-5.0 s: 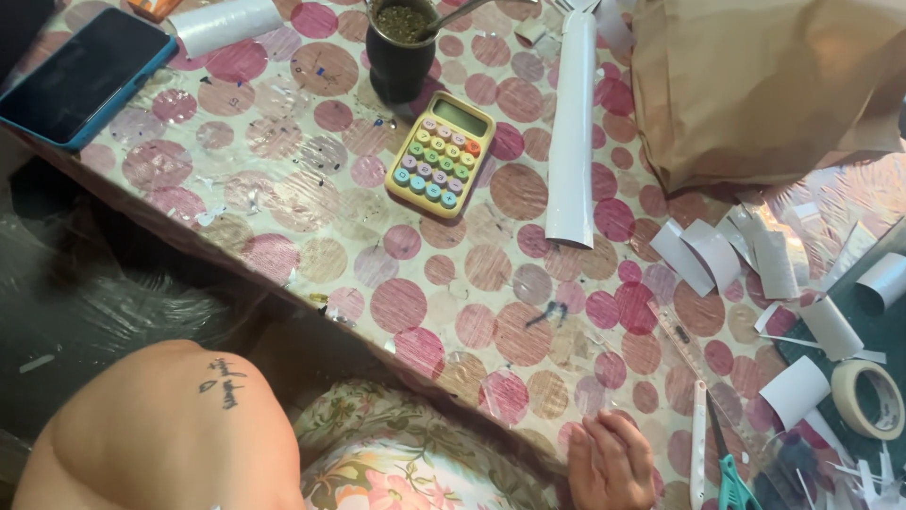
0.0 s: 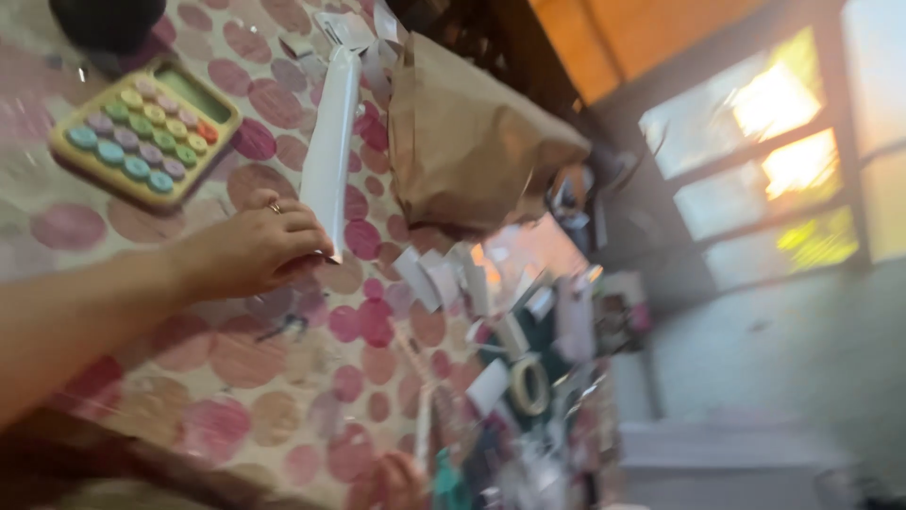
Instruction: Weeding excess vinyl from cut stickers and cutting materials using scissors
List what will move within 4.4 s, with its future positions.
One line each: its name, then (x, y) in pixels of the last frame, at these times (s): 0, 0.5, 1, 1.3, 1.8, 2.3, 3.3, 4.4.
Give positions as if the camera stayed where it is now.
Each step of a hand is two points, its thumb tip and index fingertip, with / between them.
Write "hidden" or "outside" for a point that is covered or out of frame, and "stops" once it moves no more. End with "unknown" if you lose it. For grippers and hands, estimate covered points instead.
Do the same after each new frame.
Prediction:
long white vinyl strip: (330, 153) (330, 153) (330, 153) (330, 153) (325, 149) (323, 124) (354, 199) (357, 205)
small white paper rectangle: (440, 276) (440, 276) (440, 276) (440, 276) (440, 276) (435, 287) (406, 282) (346, 278)
left hand: (319, 270)/(327, 257) (330, 291)/(322, 286) (310, 282)/(325, 260) (325, 264)/(328, 215) (318, 247)/(332, 182) (333, 202)/(317, 137) (350, 263)/(372, 217) (359, 275)/(359, 266)
right hand: (372, 483)/(380, 459) (384, 481)/(389, 468) (385, 482)/(395, 468) (379, 451)/(383, 445) (436, 294)/(453, 298) (422, 303)/(452, 303) (446, 280)/(448, 281) (478, 383)/(513, 390)

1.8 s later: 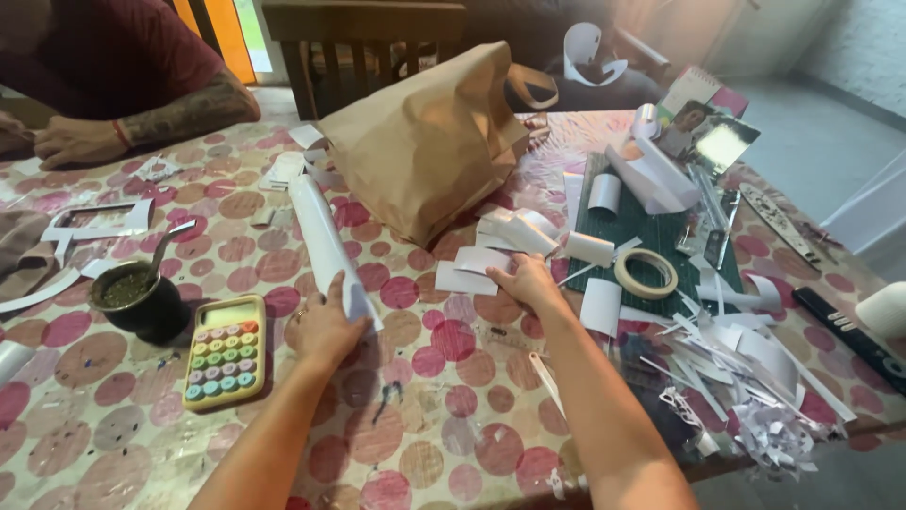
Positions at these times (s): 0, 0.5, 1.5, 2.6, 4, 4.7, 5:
long white vinyl strip: (328, 252) (305, 243) (357, 271) (367, 270) (366, 263) (365, 269) (370, 272)
small white paper rectangle: (481, 259) (481, 267) (423, 296) (383, 331) stops
curled white vinyl rectangle: (600, 305) (600, 305) (600, 305) (598, 305) (666, 239) hidden hidden
left hand: (367, 321)/(338, 273) (332, 292)/(294, 262) (366, 323)/(355, 280) (385, 322)/(386, 315) (384, 322)/(385, 313) (375, 322)/(327, 269) (378, 326)/(328, 270)
right hand: (488, 271)/(510, 259) (481, 288)/(508, 264) (449, 269)/(456, 266) (578, 307)/(619, 285) (668, 252)/(668, 249) (490, 262)/(488, 262) (401, 321)/(400, 315)

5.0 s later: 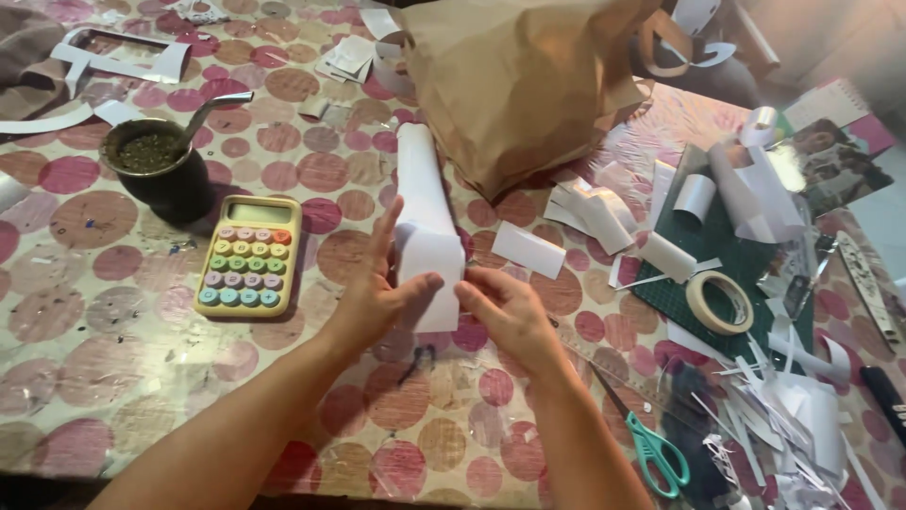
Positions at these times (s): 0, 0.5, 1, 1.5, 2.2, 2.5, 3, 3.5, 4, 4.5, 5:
long white vinyl strip: (425, 210) (424, 210) (420, 207) (427, 224) (440, 229) (447, 242) (460, 270) (455, 272) (459, 273) stops
small white paper rectangle: (430, 283) (434, 283) (432, 288) (426, 296) (428, 303) (425, 319) (421, 345) (415, 347) (417, 348) (416, 352) (421, 357)
teal-handled scissors: (641, 436) (641, 436) (641, 436) (639, 435) (637, 434) (656, 438) (556, 360) (529, 341) (525, 341) (524, 341) (516, 341)
left hand: (433, 284)/(390, 199) (395, 241)/(384, 186) (434, 294)/(436, 232) (426, 292)/(416, 203) (424, 302)/(419, 202) (422, 321)/(428, 210) (418, 343)/(448, 230) (418, 344)/(449, 239) (419, 341)/(449, 238) (418, 345)/(450, 242) (423, 351)/(461, 251)
right hand: (458, 284)/(455, 274) (441, 289)/(446, 283) (439, 292)/(445, 287) (564, 277)/(584, 238) (656, 466)/(666, 454) (681, 469)/(684, 462) (572, 402)/(588, 394) (555, 381)/(582, 375) (550, 377)/(566, 382) (547, 379)/(580, 382) (535, 378)/(564, 381)

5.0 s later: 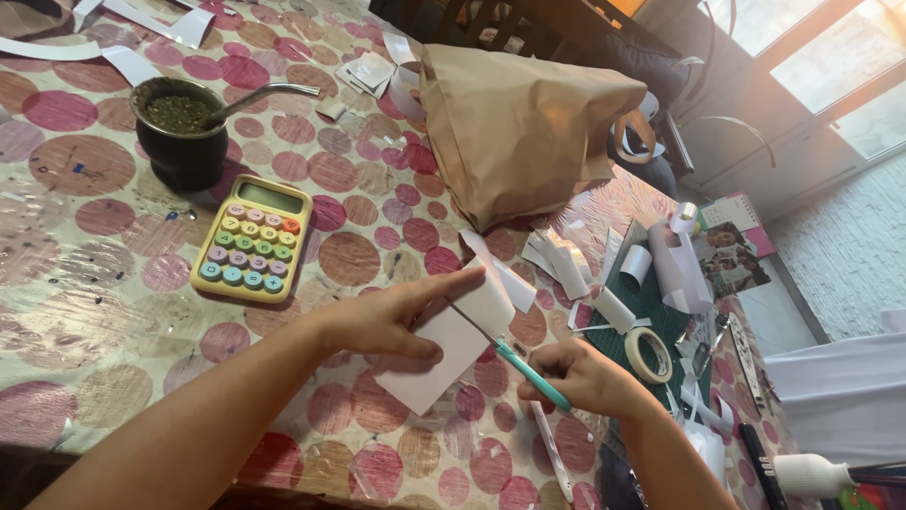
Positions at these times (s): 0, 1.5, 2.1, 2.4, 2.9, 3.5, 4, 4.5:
long white vinyl strip: (486, 295) (450, 238) (419, 240) (387, 209) (400, 219) (388, 211) stops
small white paper rectangle: (432, 361) (429, 315) (449, 360) (442, 363) (450, 348) (481, 316) stops
teal-handled scissors: (512, 358) (595, 424) stops
white vinyl offcut: hidden hidden (424, 358) (419, 359) (427, 345) (421, 363) (427, 378) (410, 353)
left hand: (435, 356)/(482, 270) (425, 310)/(449, 227) (396, 247)/(401, 228) (335, 224)/(345, 201) (387, 290)/(399, 266) (423, 339)/(447, 301) (440, 358)/(439, 336) (405, 365)/(428, 320)
right hand: (518, 395)/(542, 401) (567, 389)/(578, 394) (457, 339)/(459, 316) (456, 346)/(458, 318) (468, 328)/(472, 303) (514, 314)/(519, 301) (521, 311)/(526, 301) (511, 316)/(524, 287)

